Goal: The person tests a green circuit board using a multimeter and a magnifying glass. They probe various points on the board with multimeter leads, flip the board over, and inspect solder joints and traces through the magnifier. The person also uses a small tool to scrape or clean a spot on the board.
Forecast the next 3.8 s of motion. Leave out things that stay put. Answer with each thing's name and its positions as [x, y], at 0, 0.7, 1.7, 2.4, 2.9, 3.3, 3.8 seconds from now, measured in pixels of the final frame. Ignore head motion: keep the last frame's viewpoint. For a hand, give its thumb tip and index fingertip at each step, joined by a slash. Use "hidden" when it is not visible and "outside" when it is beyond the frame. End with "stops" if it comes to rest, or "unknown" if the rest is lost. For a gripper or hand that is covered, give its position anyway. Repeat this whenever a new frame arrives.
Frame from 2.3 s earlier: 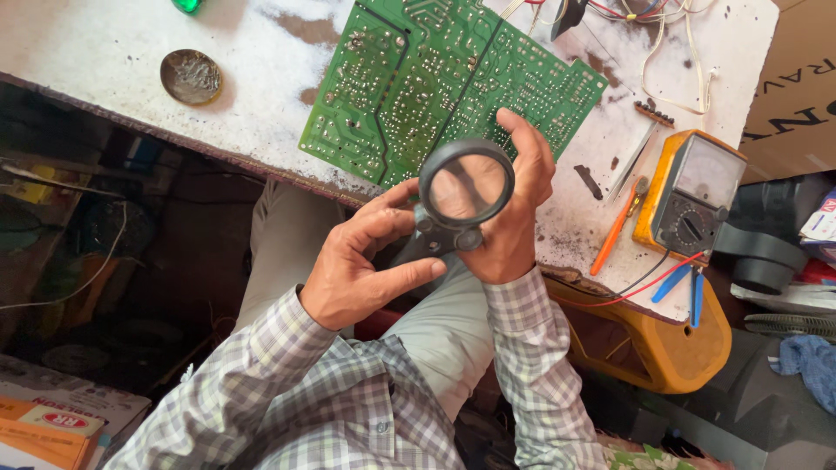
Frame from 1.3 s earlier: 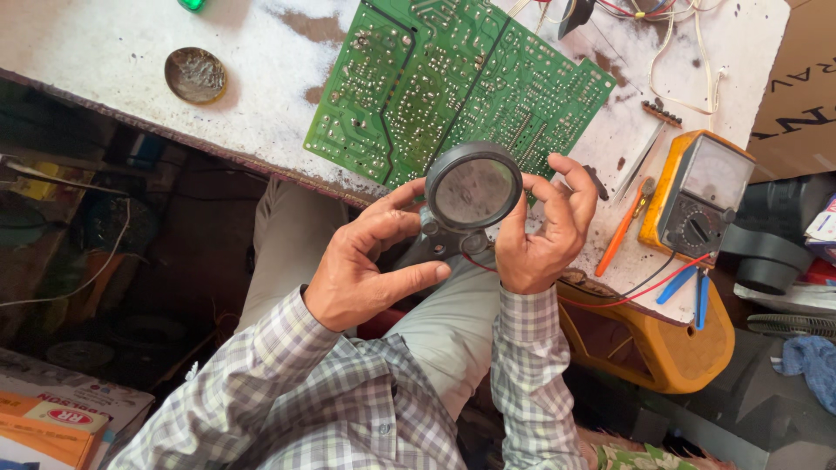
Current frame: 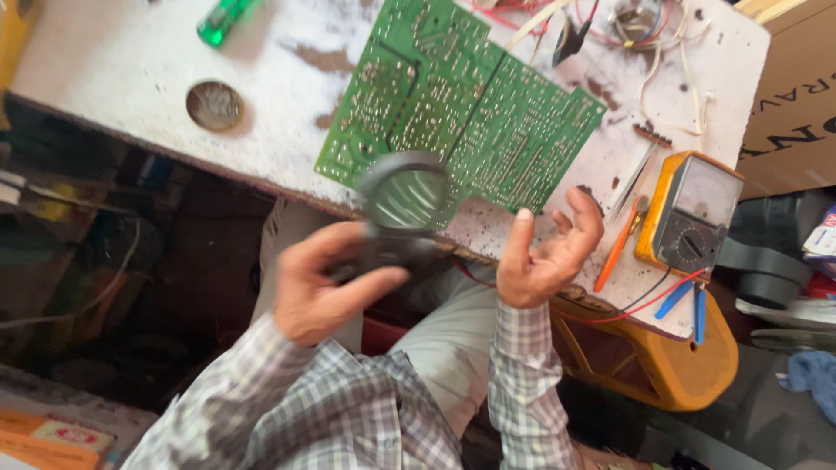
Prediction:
black magnifying glass: [396, 225] [105, 94] [92, 74] [92, 74] [92, 74] [108, 79] [145, 150]
green circuit board: [455, 115] [455, 115] [458, 113] [519, 146] [539, 144] [542, 140] [542, 138]
left hand: [391, 283]/[382, 243] [121, 145]/[99, 150] [332, 118]/[337, 91] [383, 168]/[388, 148] [372, 172]/[372, 135] [146, 135]/[58, 120] [185, 209]/[173, 176]
right hand: [525, 214]/[571, 193] [522, 211]/[549, 196] [528, 202]/[547, 173] [598, 230]/[599, 205] [622, 231]/[605, 186] [636, 196]/[605, 149] [621, 209]/[600, 159]

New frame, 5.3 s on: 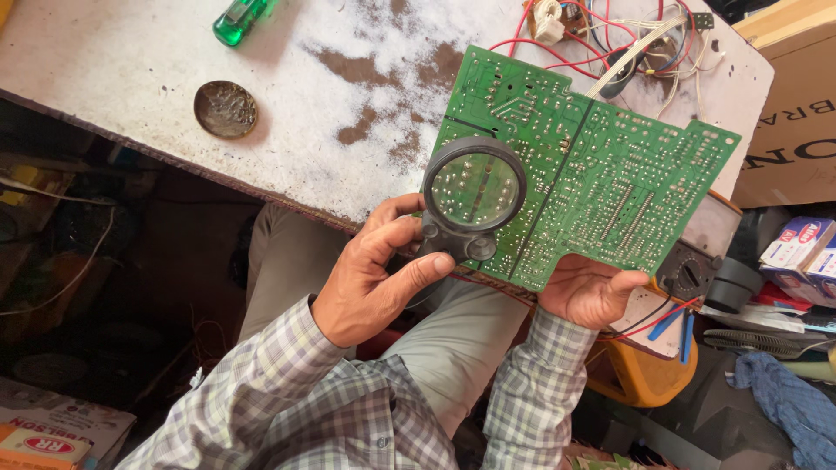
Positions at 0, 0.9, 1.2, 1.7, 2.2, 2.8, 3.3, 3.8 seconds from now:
black magnifying glass: [464, 219] [468, 219] [466, 217] [475, 216] [495, 228] [489, 236] stops
left hand: [446, 266]/[448, 237] [449, 266]/[447, 241] [449, 264]/[451, 237] [456, 264]/[460, 233] [473, 274]/[473, 248] [469, 283]/[472, 254] [465, 282]/[471, 250] [462, 284]/[467, 254]

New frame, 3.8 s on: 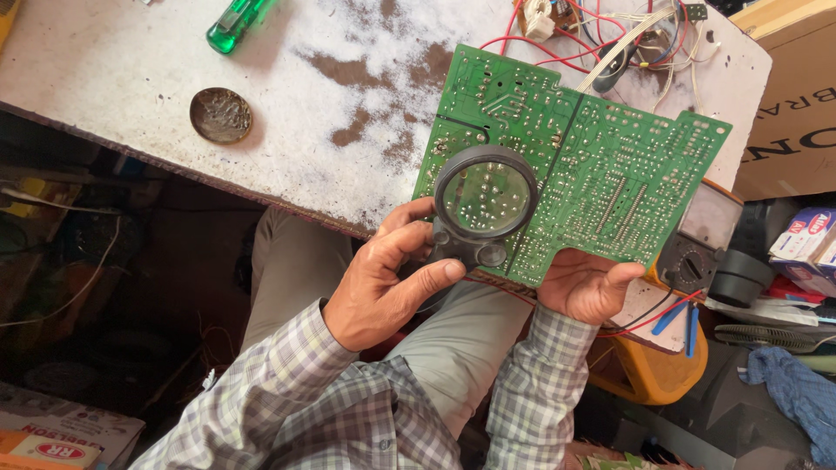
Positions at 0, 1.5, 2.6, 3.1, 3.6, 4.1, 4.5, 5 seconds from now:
black magnifying glass: [474, 227] [339, 216] [307, 134] stops
green circuit board: [560, 170] [474, 147] stops
small dark scraper blade: hidden [594, 236] [454, 138] [444, 137] stops
left hand: [455, 274]/[460, 245] [340, 250]/[353, 232] [349, 198]/[330, 189] [348, 198]/[326, 195] stops
right hand: [641, 270]/[618, 215] [592, 239]/[601, 239] [460, 136]/[463, 127] [438, 143]/[434, 127] [439, 137]/[436, 123] stops

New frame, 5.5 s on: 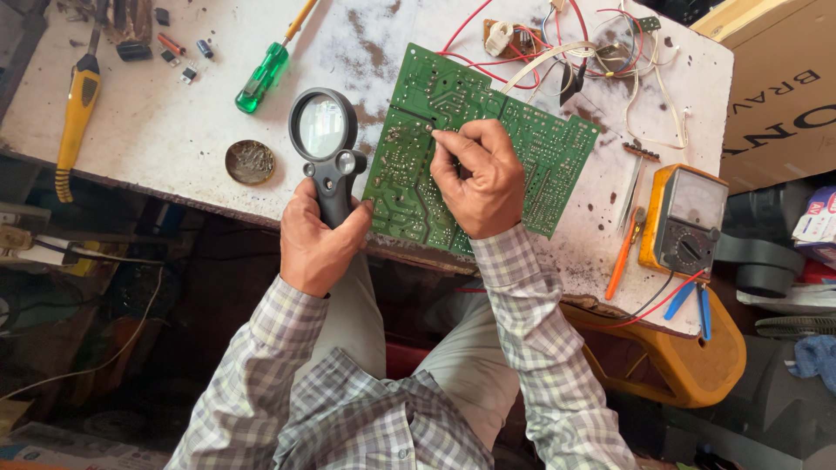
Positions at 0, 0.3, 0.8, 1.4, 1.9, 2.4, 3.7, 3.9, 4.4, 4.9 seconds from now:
black magnifying glass: [328, 157] [328, 158] [327, 158] [317, 157] [313, 155] stops
small dark scraper blade: [443, 142] [447, 142] [444, 149] [432, 130] [431, 130] [431, 130] [423, 108] [412, 109] stops
left hand: [367, 203]/[347, 206] [367, 204]/[347, 207] [368, 204]/[348, 204] [354, 205]/[338, 199] [352, 203]/[336, 198] stops
right hand: [437, 147]/[439, 133] [441, 147]/[443, 134] [439, 154]/[442, 142] [423, 131]/[423, 125] [421, 133]/[422, 125] [420, 130]/[421, 123] [419, 101]/[412, 96] [414, 102]/[398, 94] stops

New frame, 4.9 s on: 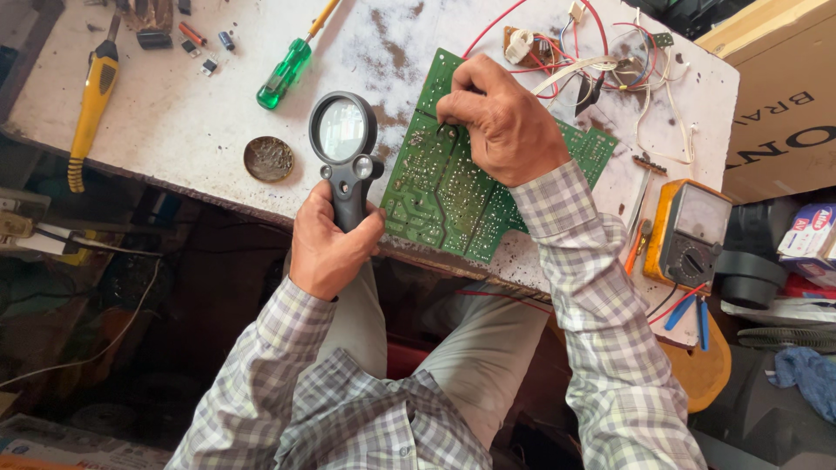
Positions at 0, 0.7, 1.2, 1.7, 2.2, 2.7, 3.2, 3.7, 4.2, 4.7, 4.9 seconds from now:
black magnifying glass: [346, 161] [347, 164] [350, 163] [349, 168] [350, 167] [350, 168] [354, 187] [361, 177] [354, 170] stops
small dark scraper blade: [447, 124] [444, 126] [467, 148] [460, 148] [464, 148] [477, 160] [602, 236] stops
orange toothbrush: [636, 251] [636, 251] [636, 251] [636, 251] [636, 251] [636, 251] [652, 268] [658, 274] [487, 190] [471, 184] [512, 166]
left hand: [382, 212]/[363, 207] [384, 213]/[364, 207] [386, 215]/[367, 208] [385, 217]/[366, 211] [386, 217]/[367, 211] [382, 220]/[369, 205] [385, 234]/[371, 228] [396, 227]/[378, 218] [390, 221]/[370, 209] stops
right hand: [459, 117]/[444, 112] [466, 118]/[447, 113] [465, 152]/[467, 142] [457, 151]/[459, 140] [461, 153]/[461, 142] [480, 158]/[482, 151] [635, 244]/[643, 239] [636, 288]/[644, 291] [496, 215]/[498, 200] [481, 197]/[488, 217] [507, 189]/[510, 209]

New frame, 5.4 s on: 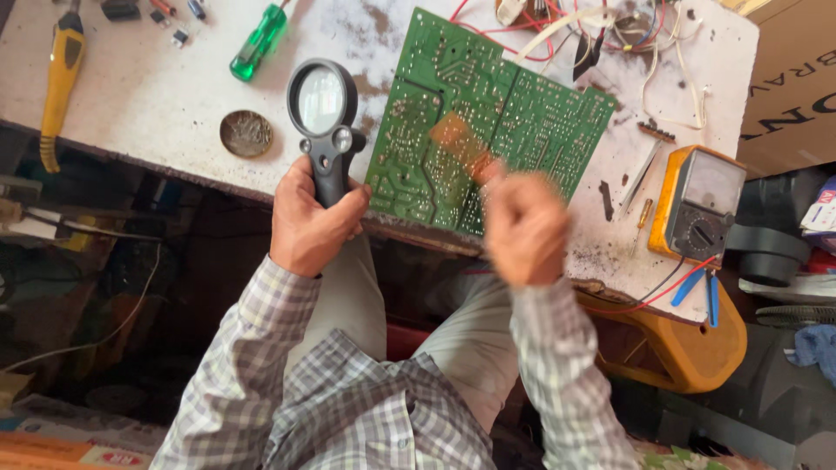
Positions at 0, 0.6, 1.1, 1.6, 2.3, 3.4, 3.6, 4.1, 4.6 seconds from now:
black magnifying glass: [325, 132] [330, 135] [327, 138] [326, 144] [409, 237] [454, 229] [454, 232] [457, 236] [452, 239]
green circuit board: [485, 125] [485, 125] [485, 125] [485, 125] [485, 125] [508, 126] stops
orange toothbrush: [473, 154] [449, 205] [595, 205] [642, 236] [629, 250] stops
left hand: [366, 186]/[345, 178] [370, 191]/[350, 180] [369, 193]/[349, 182] [370, 196]/[347, 187] [428, 287]/[411, 265] [461, 288]/[441, 237] [462, 291]/[446, 243] [464, 297]/[446, 243] [459, 298]/[441, 249]
right hand: [491, 174]/[492, 208] [483, 208]/[489, 224] [602, 229]/[599, 226] [640, 254]/[652, 244] [572, 238]/[593, 219] [620, 225]/[603, 199] [620, 227]/[604, 208] [617, 229]/[603, 219] [619, 229]/[605, 211]

